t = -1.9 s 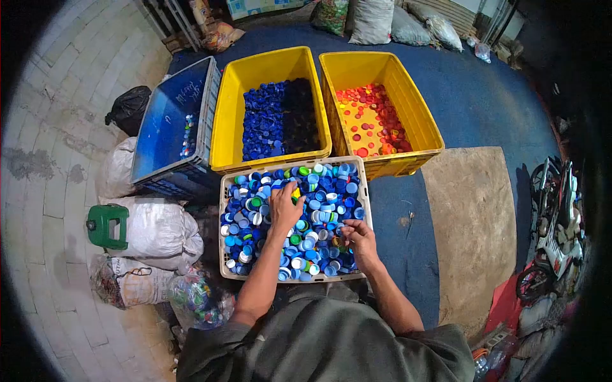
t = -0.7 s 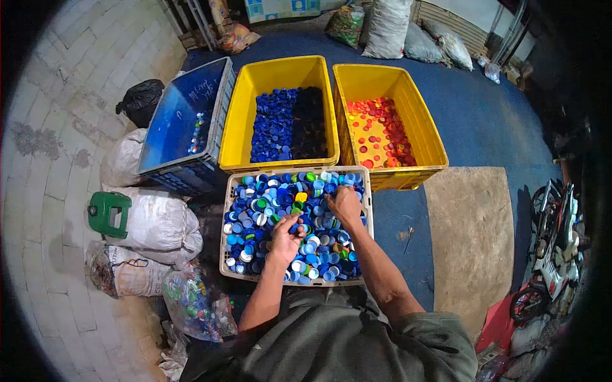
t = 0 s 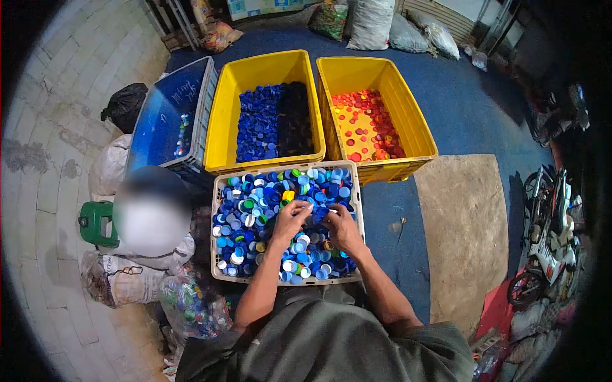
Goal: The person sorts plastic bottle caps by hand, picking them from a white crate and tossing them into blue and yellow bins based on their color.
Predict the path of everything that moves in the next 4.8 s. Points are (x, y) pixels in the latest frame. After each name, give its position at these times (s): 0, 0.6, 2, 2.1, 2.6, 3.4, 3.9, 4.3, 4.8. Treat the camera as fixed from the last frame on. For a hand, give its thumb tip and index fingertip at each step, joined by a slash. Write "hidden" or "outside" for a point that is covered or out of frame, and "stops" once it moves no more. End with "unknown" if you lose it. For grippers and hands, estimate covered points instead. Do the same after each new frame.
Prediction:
handful of dark blue caps: (297, 210) (294, 223) (291, 232) (290, 230) (283, 231) (281, 188) hidden hidden hidden
handful of dark blue and black caps: (329, 219) (338, 227) (322, 231) (322, 229) (324, 222) (308, 186) hidden hidden hidden
left hand: (311, 206)/(309, 207) (293, 213)/(298, 209) (281, 224)/(292, 217) (280, 224)/(291, 217) (274, 223)/(283, 217) (269, 179)/(281, 174) (236, 154)/(244, 150) (276, 213)/(275, 217) (288, 219)/(283, 217)
right hand: (330, 225)/(327, 218) (336, 225)/(339, 220) (320, 229)/(325, 212) (320, 230)/(323, 211) (319, 225)/(324, 210) (311, 176)/(304, 175) (323, 155)/(327, 147) (338, 228)/(338, 221) (330, 235)/(331, 231)

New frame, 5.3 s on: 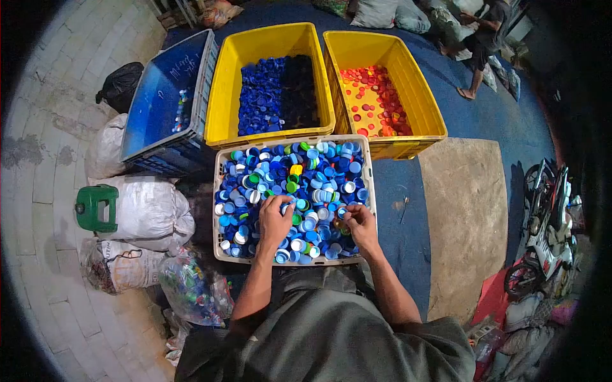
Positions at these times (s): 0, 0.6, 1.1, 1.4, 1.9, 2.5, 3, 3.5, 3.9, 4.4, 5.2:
handful of light blue caps: hidden hidden hidden hidden (274, 212) (290, 216) (296, 212) hidden hidden hidden hidden
handful of pale blue and white caps: hidden hidden hidden hidden hidden hidden hidden (371, 217) (362, 237) (358, 228) (347, 224)
left hand: (294, 206)/(289, 202) (304, 208)/(302, 196) (305, 210)/(304, 196) (302, 202)/(299, 195) (268, 202)/(271, 200) (292, 206)/(296, 203) (309, 203)/(308, 203) (328, 205)/(314, 193) (330, 204)/(319, 192) (323, 206)/(320, 191) (325, 207)/(318, 195)
right hand: (346, 214)/(347, 210) (345, 216)/(347, 210) (341, 218)/(343, 210) (339, 218)/(341, 210) (337, 206)/(340, 193) (330, 204)/(329, 189) (330, 206)/(332, 193) (381, 213)/(368, 205) (372, 218)/(361, 214) (369, 213)/(356, 207) (347, 212)/(344, 207)

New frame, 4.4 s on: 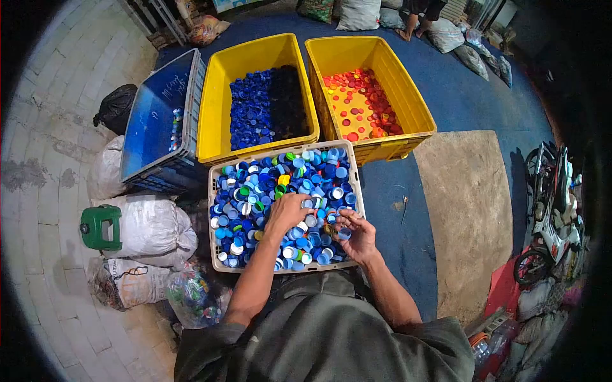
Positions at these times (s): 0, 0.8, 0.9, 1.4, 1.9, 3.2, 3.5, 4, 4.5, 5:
handful of light blue caps: hidden hidden hidden (281, 201) (255, 227) (143, 155) hidden hidden hidden hidden
handful of pale blue and white caps: (344, 232) (334, 229) (334, 230) (337, 228) (303, 208) (153, 139) hidden hidden hidden hidden
left hand: (311, 213)/(307, 199) (313, 214)/(305, 203) (313, 212)/(306, 203) (291, 196)/(290, 196) (246, 219)/(252, 214) (123, 163)/(145, 149) (148, 193)/(163, 179) (279, 207)/(277, 210) (309, 199)/(295, 184) (329, 192)/(325, 178)
right hand: (354, 216)/(342, 211) (333, 217)/(330, 213) (333, 218)/(330, 214) (331, 219)/(330, 214) (304, 214)/(308, 201) (163, 135)/(165, 140) (214, 170)/(210, 162) (328, 232)/(323, 223) (348, 220)/(345, 214) (344, 228)/(341, 219)

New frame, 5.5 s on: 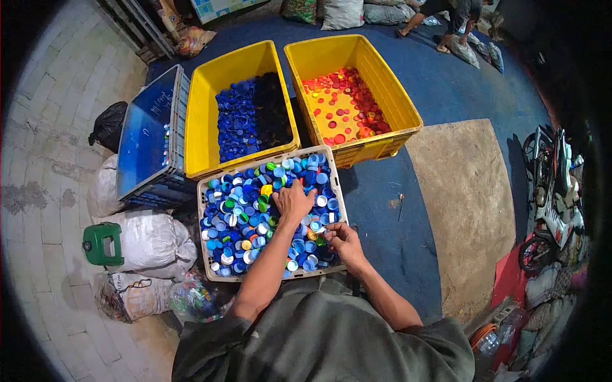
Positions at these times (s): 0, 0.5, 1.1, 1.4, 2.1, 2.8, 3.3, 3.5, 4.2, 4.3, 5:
small bunch of dark blue caps: hidden hidden (282, 195) (245, 228) (239, 248) (248, 222) (255, 204) (258, 196) (241, 245) (240, 247) (254, 199)
small bunch of black caps: hidden hidden hidden hidden hidden (326, 232) (323, 235) (321, 232) (283, 207) (288, 206) (280, 197)
left hand: (315, 192)/(299, 188) (314, 193)/(296, 190) (284, 181)/(286, 180) (237, 213)/(242, 218) (234, 235)/(238, 236) (281, 198)/(268, 194) (284, 200)/(272, 194) (270, 193)/(269, 190) (230, 240)/(237, 230) (228, 240)/(233, 229) (236, 190)/(247, 188)
right hand: (329, 238)/(327, 229) (326, 241)/(320, 232) (325, 234)/(324, 229) (306, 225)/(314, 228) (276, 213)/(274, 208) (327, 217)/(319, 219) (320, 223)/(321, 228) (313, 221)/(317, 228) (283, 213)/(284, 204) (280, 208)/(285, 202) (279, 186)/(273, 187)

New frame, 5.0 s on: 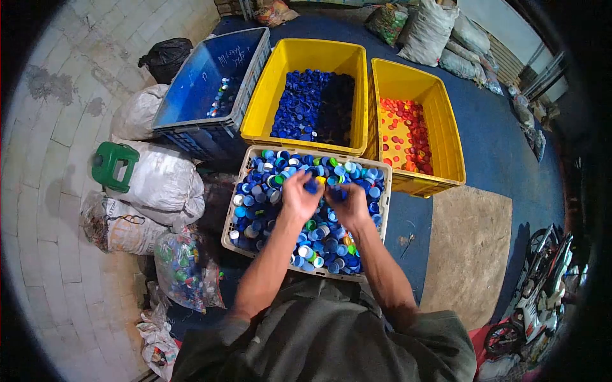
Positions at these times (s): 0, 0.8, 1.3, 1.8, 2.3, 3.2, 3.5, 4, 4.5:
handful of light blue and white caps: hidden hidden hidden hidden (281, 224) hidden hidden (300, 222) (294, 233)
handful of white and blue caps: hidden hidden hidden hidden hidden (357, 226) (361, 239) (339, 235) (336, 232)
left hand: (298, 170)/(308, 173) (274, 194)/(279, 203) (285, 216)/(279, 215) (293, 235)/(292, 223) (294, 224)/(291, 216) (311, 240)/(307, 231) (316, 241)/(313, 228) (306, 228)/(304, 218) (306, 229)/(302, 230)
right hand: (341, 184)/(334, 182) (349, 210)/(348, 205) (338, 216)/(339, 213) (343, 228)/(343, 224) (333, 240)/(335, 229) (360, 230)/(357, 218) (362, 237)/(360, 229) (335, 242)/(340, 228) (327, 235)/(334, 227)

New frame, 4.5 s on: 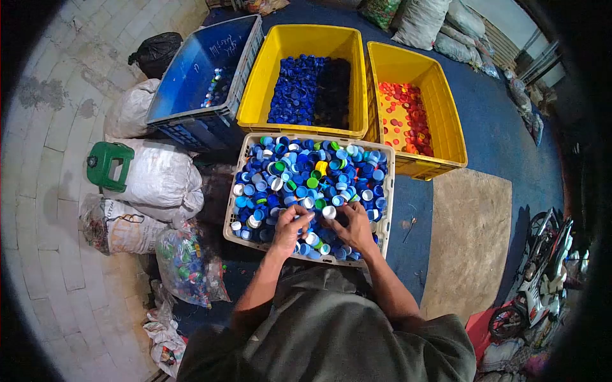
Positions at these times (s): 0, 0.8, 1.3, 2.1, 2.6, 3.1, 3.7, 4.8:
handful of light blue and white caps: (298, 221) (311, 213) (302, 223) (243, 212) (180, 88) hidden hidden hidden
handful of white and blue caps: (341, 218) (343, 218) (323, 212) (279, 193) (194, 79) hidden hidden hidden
left hand: (311, 216)/(307, 217) (321, 220)/(310, 205) (312, 210)/(318, 210) (232, 201)/(242, 197) (158, 104)/(190, 105) (243, 191)/(241, 183) (314, 218)/(312, 207) (307, 200)/(294, 191)
right hand: (333, 221)/(339, 213) (339, 222)/(343, 212) (316, 221)/(320, 199) (288, 187)/(279, 184) (212, 84)/(214, 84) (362, 212)/(365, 197) (357, 207)/(382, 207) (363, 165)/(375, 166)

